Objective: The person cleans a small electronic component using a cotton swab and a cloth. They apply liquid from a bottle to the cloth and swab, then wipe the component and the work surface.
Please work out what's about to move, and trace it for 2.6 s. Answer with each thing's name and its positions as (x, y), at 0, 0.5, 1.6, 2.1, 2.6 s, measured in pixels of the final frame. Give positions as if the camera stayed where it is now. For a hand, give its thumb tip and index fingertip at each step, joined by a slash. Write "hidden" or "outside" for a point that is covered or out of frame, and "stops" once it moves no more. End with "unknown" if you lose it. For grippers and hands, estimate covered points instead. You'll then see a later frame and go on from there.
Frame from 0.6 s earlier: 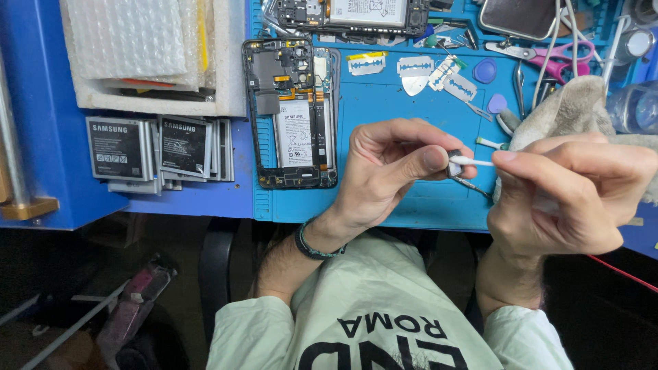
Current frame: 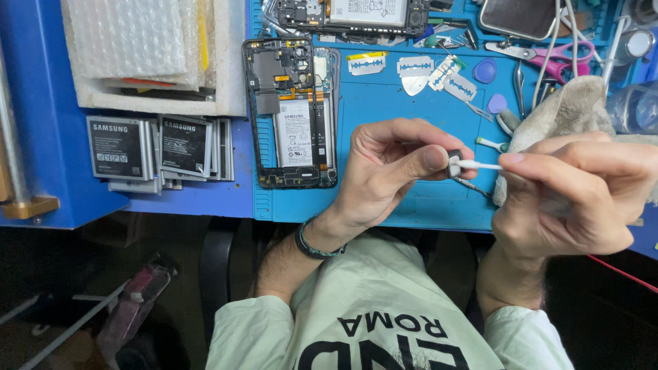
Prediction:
white cotton swab: (481, 165) (480, 164) (499, 179) (481, 167) (465, 167)
small black and silver electronic component: (453, 163) (454, 161) (452, 159) (449, 149) (449, 148)
left hand: (442, 164)/(454, 152) (441, 163)/(454, 151) (437, 159)/(450, 148) (434, 152)/(444, 140) (436, 153)/(446, 141)
right hand: (521, 150)/(515, 157) (517, 156)/(514, 152) (534, 180)/(534, 166) (505, 184)/(516, 184) (488, 175)/(493, 186)

